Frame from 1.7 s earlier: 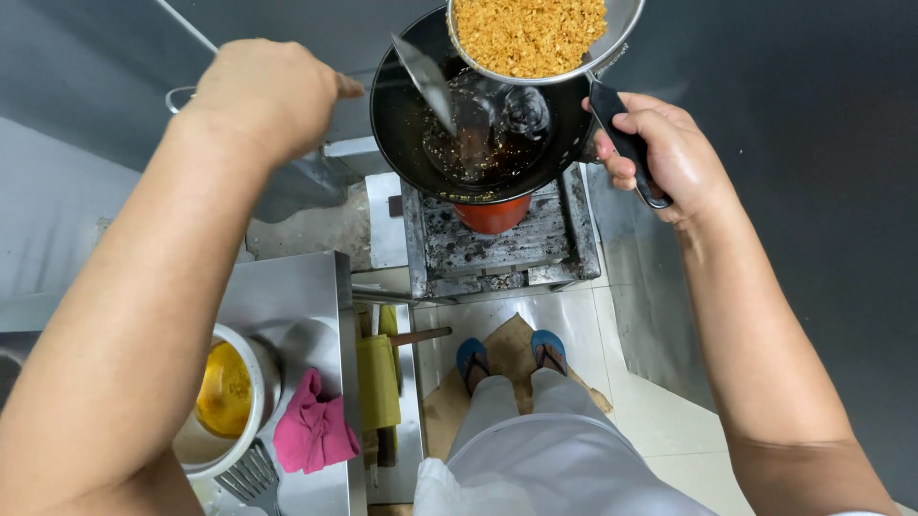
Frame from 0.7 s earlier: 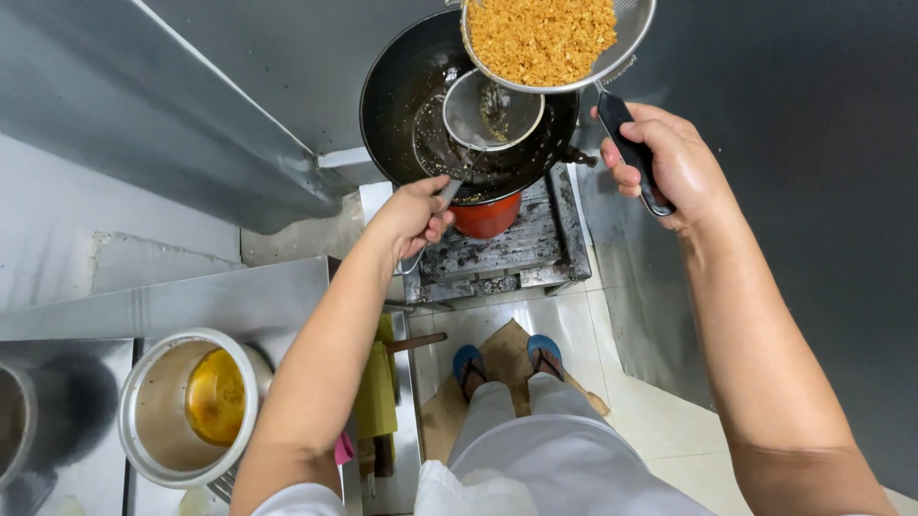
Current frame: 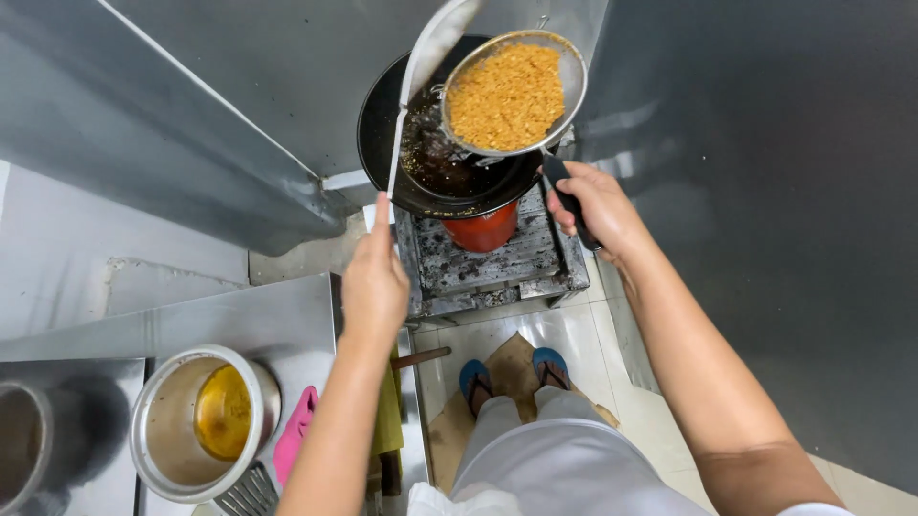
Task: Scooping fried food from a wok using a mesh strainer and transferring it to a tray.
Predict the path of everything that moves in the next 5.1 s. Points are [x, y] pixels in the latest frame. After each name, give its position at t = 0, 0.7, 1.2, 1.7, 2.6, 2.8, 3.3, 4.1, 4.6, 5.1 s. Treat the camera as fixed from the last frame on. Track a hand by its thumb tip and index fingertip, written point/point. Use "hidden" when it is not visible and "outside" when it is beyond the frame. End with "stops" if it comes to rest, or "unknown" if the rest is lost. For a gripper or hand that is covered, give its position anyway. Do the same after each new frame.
large mesh strainer with black handle: [515, 95] [477, 122] [506, 75] [525, 49] [503, 91] [483, 118] [480, 100] [520, 60] [529, 53] [522, 63]
fine mesh skimmer with metal handle: [438, 43] [478, 65] [386, 83] [472, 125] [461, 49] [481, 70] [490, 66] [409, 105] [462, 106] [390, 92]
left hand: [386, 247]/[383, 199] [423, 249]/[427, 213] [361, 222]/[359, 180] [441, 219]/[439, 196] [410, 248]/[408, 195] [425, 247]/[435, 201] [427, 244]/[437, 198] [391, 219]/[386, 184] [428, 208]/[426, 181] [319, 192]/[329, 159]
right hand: [558, 183]/[542, 166] [529, 192]/[512, 177] [562, 166]/[545, 154] [585, 143]/[566, 124] [555, 179]/[539, 166] [541, 183]/[524, 170] [539, 167]/[524, 153] [581, 147]/[561, 132] [591, 145]/[572, 126] [587, 152]/[566, 133]

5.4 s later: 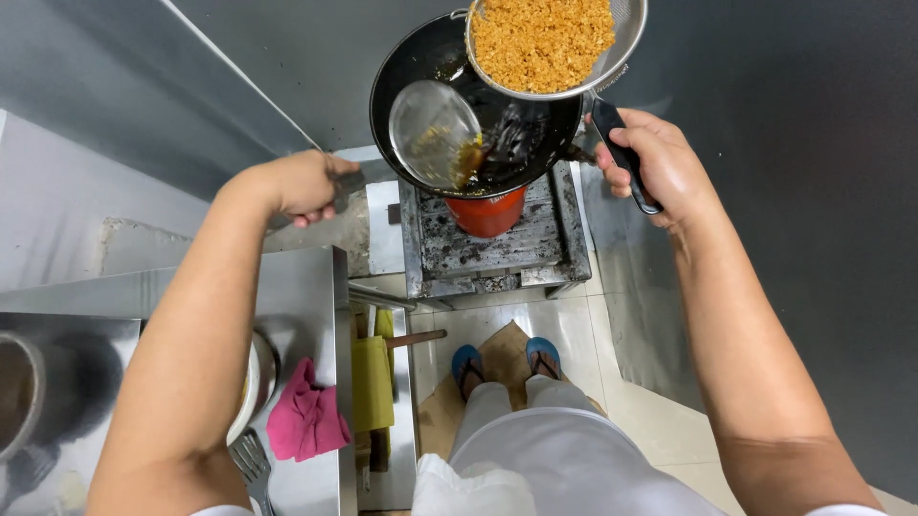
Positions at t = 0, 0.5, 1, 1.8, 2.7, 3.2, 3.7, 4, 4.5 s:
large mesh strainer with black handle: [555, 36] [557, 31] [547, 28] [560, 33] [555, 37] [575, 41] [530, 90] [498, 120] [496, 120]
fine mesh skimmer with metal handle: [435, 135] [506, 118] [420, 37] [495, 135] [413, 94] [481, 110] [486, 33] [511, 81] [514, 62]
left hand: [337, 191]/[352, 179] [432, 200]/[437, 180] [370, 175]/[364, 124] [413, 212]/[423, 192] [355, 204]/[361, 169] [421, 220]/[417, 196] [412, 231]/[411, 192] [439, 244]/[447, 210] [443, 245]/[451, 212]
right hand: [612, 134]/[593, 112] [617, 131]/[595, 112] [612, 119]/[588, 99] [626, 128]/[601, 110] [622, 131]/[596, 115] [631, 144]/[611, 126] [571, 186]/[559, 176] [541, 197]/[531, 187] [538, 197]/[527, 189]

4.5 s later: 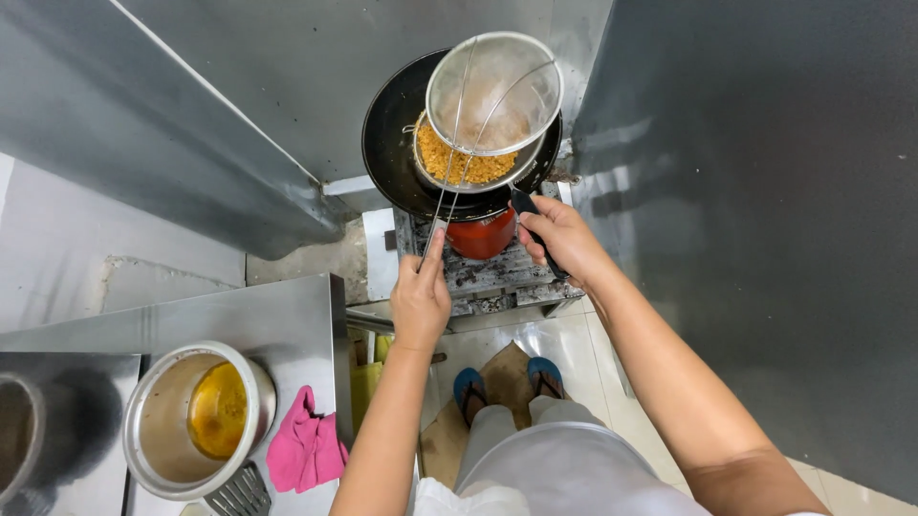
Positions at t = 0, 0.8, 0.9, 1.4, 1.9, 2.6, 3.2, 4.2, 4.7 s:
large mesh strainer with black handle: [479, 146] [478, 93] [478, 80] [496, 63] [490, 39] [476, 66] [474, 67] [466, 105] [472, 107]
fine mesh skimmer with metal handle: [493, 93] [321, 81] [330, 102] [390, 128] [383, 131] [385, 126] [380, 128] [379, 150] [382, 147]
left hand: [435, 267]/[441, 234] [394, 271]/[369, 238] [403, 275]/[380, 246] [439, 277]/[417, 250] [440, 280]/[415, 254] [430, 273]/[407, 244] [422, 283]/[400, 251] [424, 299]/[403, 266] [426, 294]/[404, 261]
right hand: [524, 217]/[512, 209] [524, 183]/[508, 171] [531, 175]/[518, 164] [535, 155]/[521, 142] [530, 164]/[517, 152] [522, 157]/[509, 158] [516, 167]/[503, 155] [514, 187]/[500, 178] [526, 186]/[513, 178]

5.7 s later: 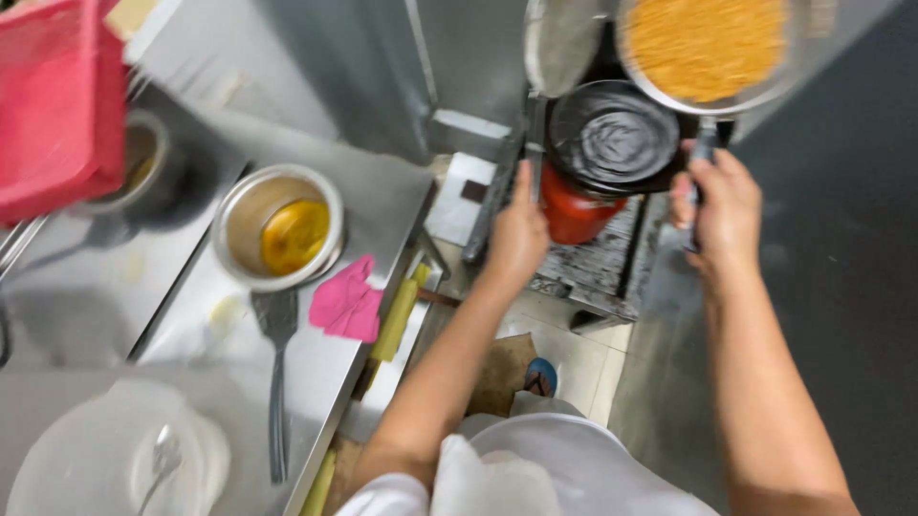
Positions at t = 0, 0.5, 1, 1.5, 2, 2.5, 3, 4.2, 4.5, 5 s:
large mesh strainer with black handle: [714, 43] [575, 90] [265, 201] [253, 211] [263, 224] [258, 213] [256, 224] [258, 224] [251, 226] [254, 247]
fine mesh skimmer with metal handle: [562, 40] [396, 90] [179, 229] [161, 235] [147, 272] [167, 298] [163, 298] [196, 324] [182, 327] [182, 327]
left hand: [532, 219]/[523, 160] [405, 282]/[385, 225] [261, 384]/[223, 354] [249, 381]/[212, 351] [242, 394]/[219, 375] [258, 418]/[234, 404] [249, 418]/[227, 406] [258, 455]/[237, 428] outside outside
right hand: [693, 162]/[687, 148] [590, 197]/[580, 185] [333, 271]/[324, 264] [320, 285]/[313, 274] [328, 279]/[319, 275] [326, 274]/[317, 273] [321, 276]/[312, 276] [325, 277]/[318, 279] [322, 280]/[319, 283] [330, 273]/[320, 283]

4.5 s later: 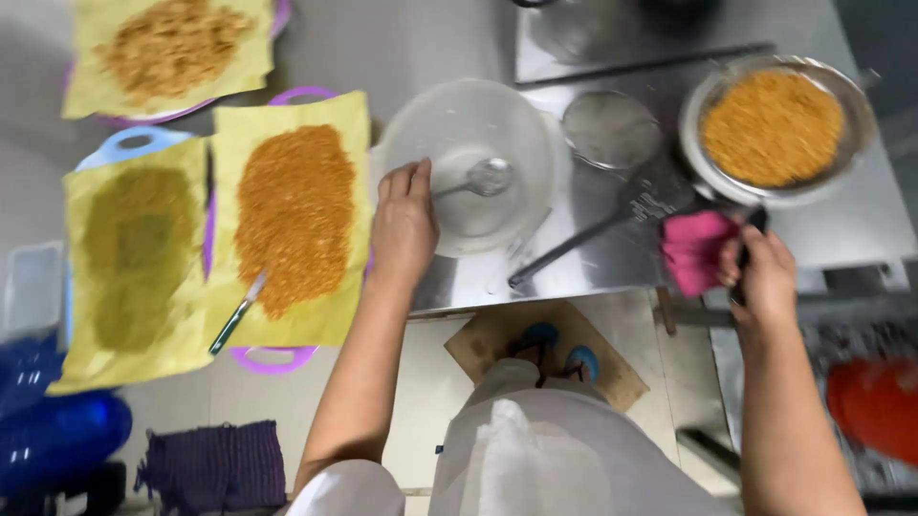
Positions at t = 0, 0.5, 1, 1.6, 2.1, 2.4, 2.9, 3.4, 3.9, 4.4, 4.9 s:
large mesh strainer with black handle: [782, 126] [743, 140] [728, 126] [773, 132] [788, 129] [791, 127] [787, 128] [782, 125] [768, 128] [778, 126] [787, 125]
knife with green handle: [240, 311] [240, 311] [241, 301] [298, 235] [721, 112] [708, 143] [701, 137] [701, 115] [712, 100] [728, 144] [704, 133]
left hand: [419, 196]/[424, 160] [257, 315]/[222, 305] [225, 341]/[225, 328] [283, 272]/[284, 255] [681, 123]/[700, 107] [698, 145]/[712, 141] [673, 142]/[687, 138] [672, 123]/[686, 117] [687, 107]/[700, 103] [701, 151]/[721, 145] [676, 144]/[691, 137]
right hand: [747, 229]/[736, 226] [748, 228]/[730, 225] [760, 210]/[737, 228] [743, 226]/[722, 226] [743, 227]/[721, 238] [750, 224]/[727, 238] [753, 227]/[731, 236] [751, 224]/[727, 236] [735, 235]/[715, 242] [741, 231]/[721, 238] [751, 226]/[729, 230]

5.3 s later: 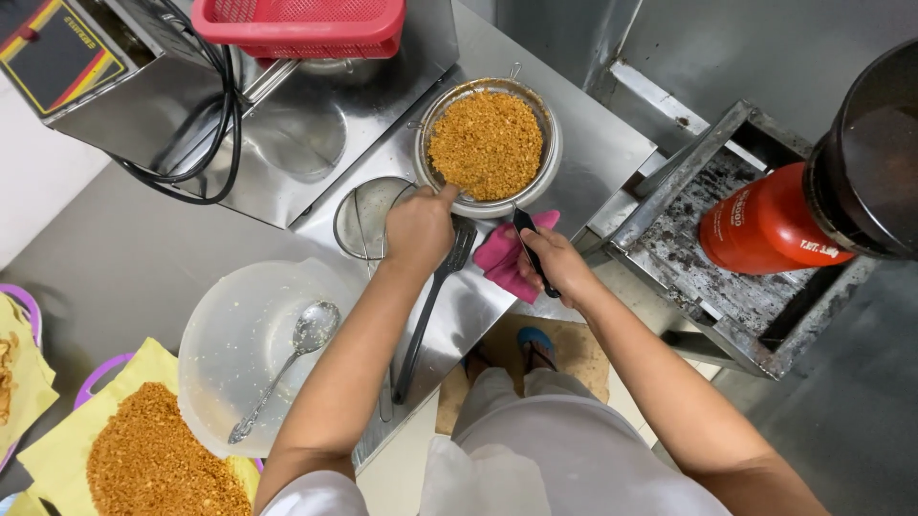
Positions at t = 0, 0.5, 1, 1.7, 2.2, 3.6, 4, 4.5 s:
large mesh strainer with black handle: [486, 142] [486, 138] [486, 134] [482, 127] [477, 149] outside outside outside
knife with green handle: [459, 189] [451, 175] [451, 159] [449, 186] [372, 286] outside outside outside
left hand: [441, 210]/[453, 199] [434, 205]/[444, 177] [430, 202]/[435, 178] [440, 229]/[442, 202] [386, 342]/[367, 315] outside outside outside
right hand: [522, 230]/[514, 240] [526, 229]/[516, 227] [534, 223]/[522, 222] [542, 208]/[532, 212] [544, 206]/[538, 208] outside outside outside

